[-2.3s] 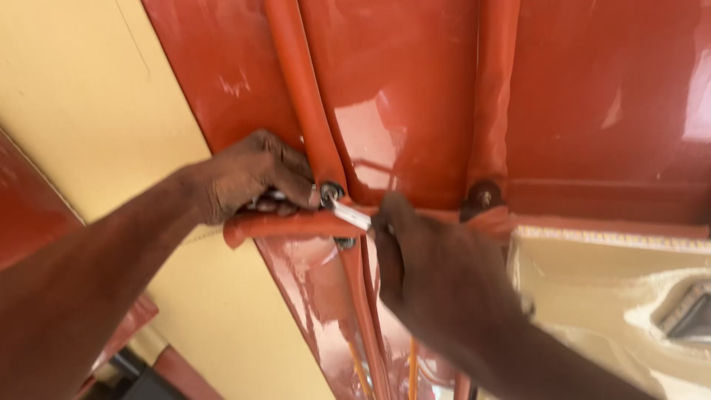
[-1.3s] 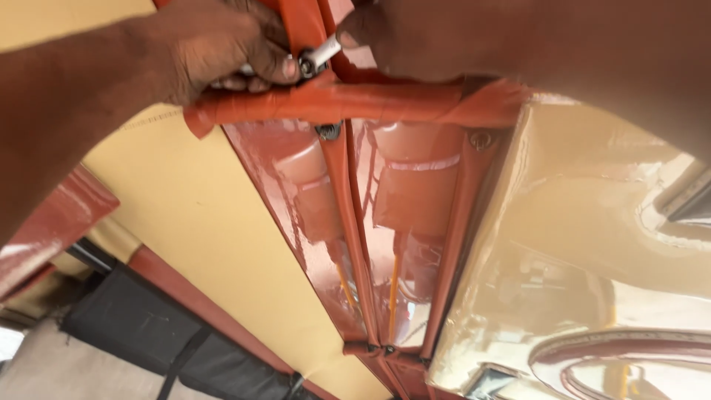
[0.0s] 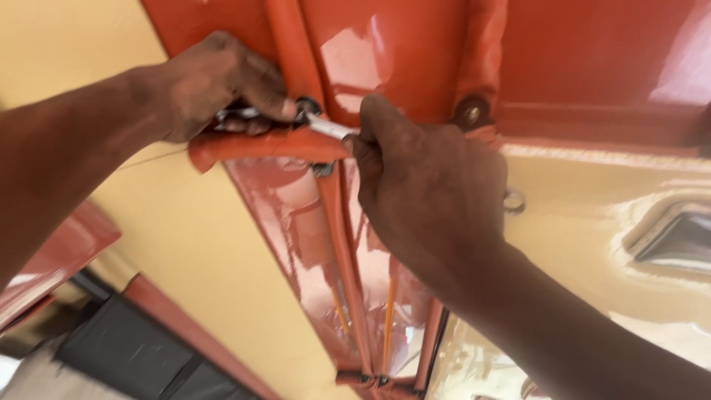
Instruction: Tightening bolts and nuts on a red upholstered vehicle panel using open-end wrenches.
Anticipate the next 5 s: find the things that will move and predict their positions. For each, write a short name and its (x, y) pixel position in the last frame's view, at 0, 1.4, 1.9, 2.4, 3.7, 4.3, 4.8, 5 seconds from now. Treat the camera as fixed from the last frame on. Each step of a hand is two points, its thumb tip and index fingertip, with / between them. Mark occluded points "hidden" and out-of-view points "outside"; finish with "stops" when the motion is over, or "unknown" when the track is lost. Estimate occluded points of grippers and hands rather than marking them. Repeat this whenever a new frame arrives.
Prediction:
long silver ring spanner: (405, 158) (347, 89) (347, 144) outside outside outside (366, 43) (371, 55)
small silver open-end wrench: (244, 113) (157, 87) (157, 85) (194, 83) (207, 85) (198, 82) (185, 80) (167, 65)
left hand: (290, 109)/(282, 122) (224, 85)/(234, 97) (209, 86)/(222, 104) (226, 104)/(257, 101) (249, 107)/(259, 107) (245, 102)/(273, 90) (224, 93)/(239, 91) (206, 76)/(237, 65)
right hand: (356, 137)/(370, 136) (275, 78)/(308, 87) (302, 125)/(330, 137) (300, 27)/(348, 38) outside (294, 51)/(318, 46) (304, 73)/(325, 59) (310, 78)/(323, 58)

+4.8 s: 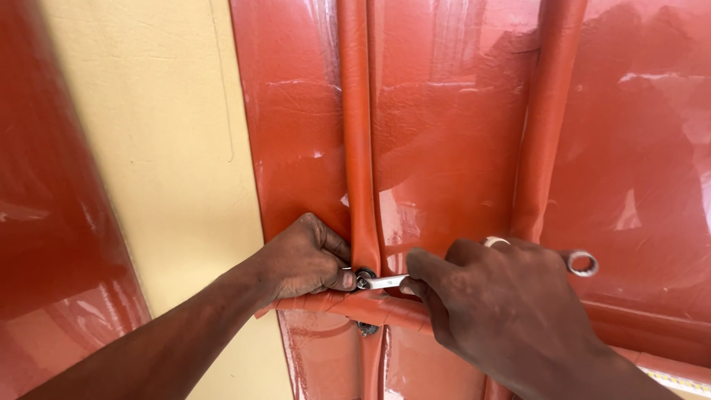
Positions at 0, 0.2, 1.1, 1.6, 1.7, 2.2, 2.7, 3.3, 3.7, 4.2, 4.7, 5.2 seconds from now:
long silver ring spanner: (469, 273) (470, 279) (413, 389) (492, 339) (487, 327) (478, 374) (446, 363) (439, 358) (434, 360) (435, 362) (470, 316) (467, 275)
small silver open-end wrench: (328, 270) (325, 264) (324, 254) (345, 313) (344, 314) (353, 323) (351, 316) hidden hidden hidden hidden hidden
left hand: (353, 283)/(362, 281) (348, 275)/(369, 268) (331, 260)/(334, 260) (354, 316)/(363, 312) (355, 313)/(363, 311) (363, 322)/(367, 319) (360, 315)/(365, 310) (366, 316)/(380, 297) (369, 325)/(375, 319) (370, 324)/(375, 300) (374, 334)/(381, 308) (379, 300)/(396, 301)
right hand: (422, 286)/(436, 277) (423, 288)/(432, 273) (465, 364)/(475, 349) (469, 344)/(467, 324) (469, 329)/(472, 314) (445, 367)/(455, 315) (454, 381)/(418, 309) (425, 371)/(414, 326) (413, 375)/(412, 330) (405, 377)/(411, 334) (430, 311)/(460, 326) (421, 291)/(465, 298)

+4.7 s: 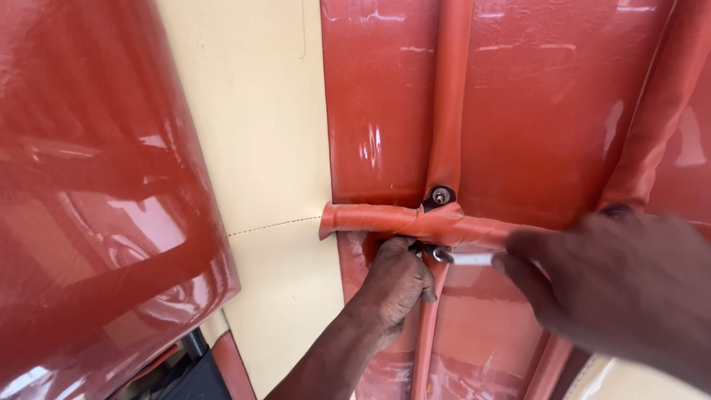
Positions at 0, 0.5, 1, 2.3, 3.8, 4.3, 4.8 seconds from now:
long silver ring spanner: (555, 261) (566, 218) (562, 218) (553, 231) (525, 300) (443, 336) (518, 305)
left hand: (433, 286)/(434, 259) (440, 251)/(452, 250) (439, 253)/(453, 234) (414, 242)/(433, 238) (410, 245)/(428, 252) (435, 230)/(448, 243) (422, 221)/(437, 229)
right hand: (510, 260)/(537, 272) (506, 239)/(559, 243) (494, 230)/(531, 227) (489, 234)/(514, 230) (485, 280)/(514, 302) outside/(421, 381) (543, 313)/(555, 324)

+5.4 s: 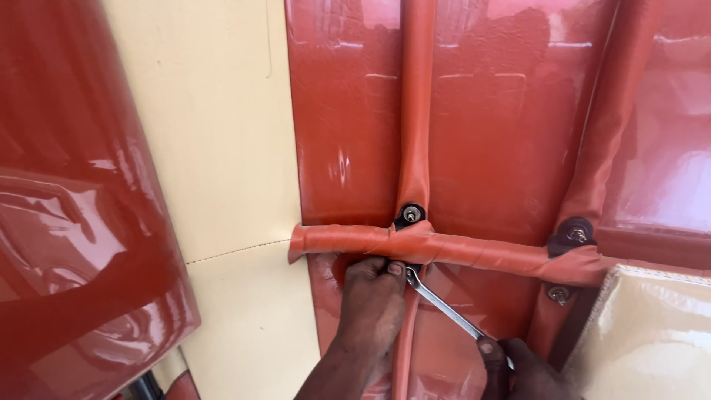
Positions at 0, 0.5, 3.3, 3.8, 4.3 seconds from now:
long silver ring spanner: (483, 338) (473, 342) hidden hidden (511, 319)

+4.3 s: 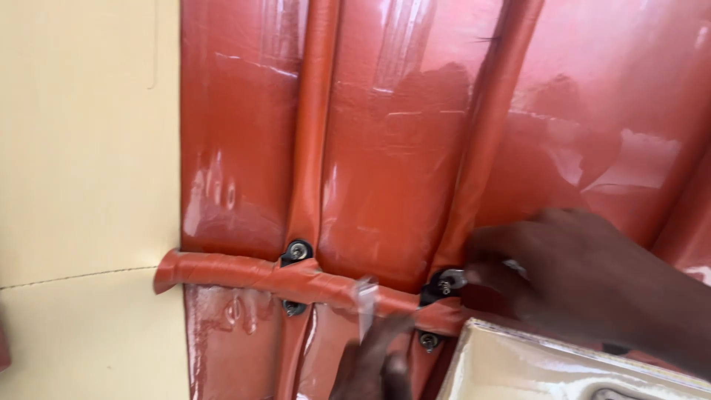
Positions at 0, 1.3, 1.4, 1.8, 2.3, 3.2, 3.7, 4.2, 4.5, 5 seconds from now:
long silver ring spanner: (366, 339) (314, 266) (311, 260) (309, 262) (314, 246) (271, 241) (253, 241) (249, 253) (237, 230) (247, 239)
small silver open-end wrench: (500, 270) (480, 275) (479, 273) (473, 267) (484, 255) (449, 248) (452, 244) (410, 268) (406, 251) (396, 260)
left hand: (399, 343)/(401, 309) (397, 268)/(410, 278) (399, 269)/(408, 278) (392, 263)/(405, 274) (434, 254)/(406, 259) (384, 250)/(368, 259) (384, 243)/(372, 251) (380, 258)/(356, 263) (369, 251)/(342, 262) (372, 249)/(345, 252)
right hand: (478, 274)/(477, 263) (463, 284)/(450, 263) (455, 281)/(453, 262) (450, 261)/(462, 261) (463, 250)/(474, 255) (418, 261)/(449, 259) (429, 245)/(447, 253) (406, 271)/(420, 267) (403, 243)/(423, 265) (402, 254)/(417, 268)

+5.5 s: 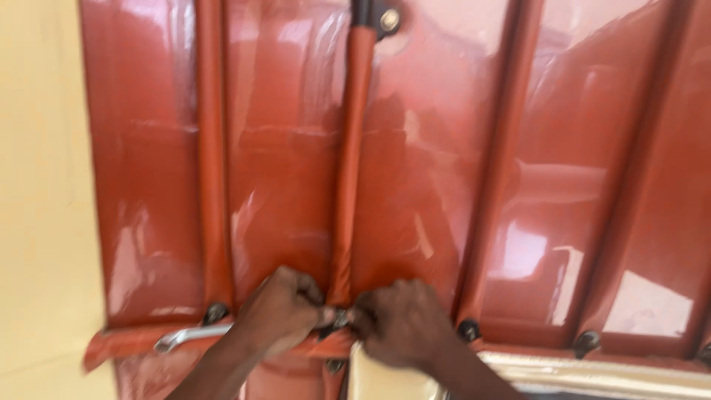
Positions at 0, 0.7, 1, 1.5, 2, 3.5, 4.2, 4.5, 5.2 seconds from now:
long silver ring spanner: (230, 329) (235, 336) (236, 332) (217, 340) outside (269, 398) (337, 373) (340, 367) outside
small silver open-end wrench: (367, 318) (365, 322) (364, 322) (377, 318) (351, 343) (383, 306) (386, 309) (385, 308) (397, 304)
left hand: (331, 311)/(314, 316) (327, 325)/(313, 330) (326, 327)/(314, 330) (309, 328)/(303, 326) (334, 307)/(367, 341) (328, 361)/(327, 360) (346, 366)/(343, 373) (349, 360)/(350, 373) (335, 343)/(343, 387)
right hand: (354, 311)/(365, 317) (349, 317)/(364, 332) (349, 325)/(364, 338) (364, 322)/(373, 333) (344, 327)/(330, 348) (367, 299)/(385, 312) (369, 302)/(388, 316) (370, 301)/(386, 312) (380, 296)/(394, 311)

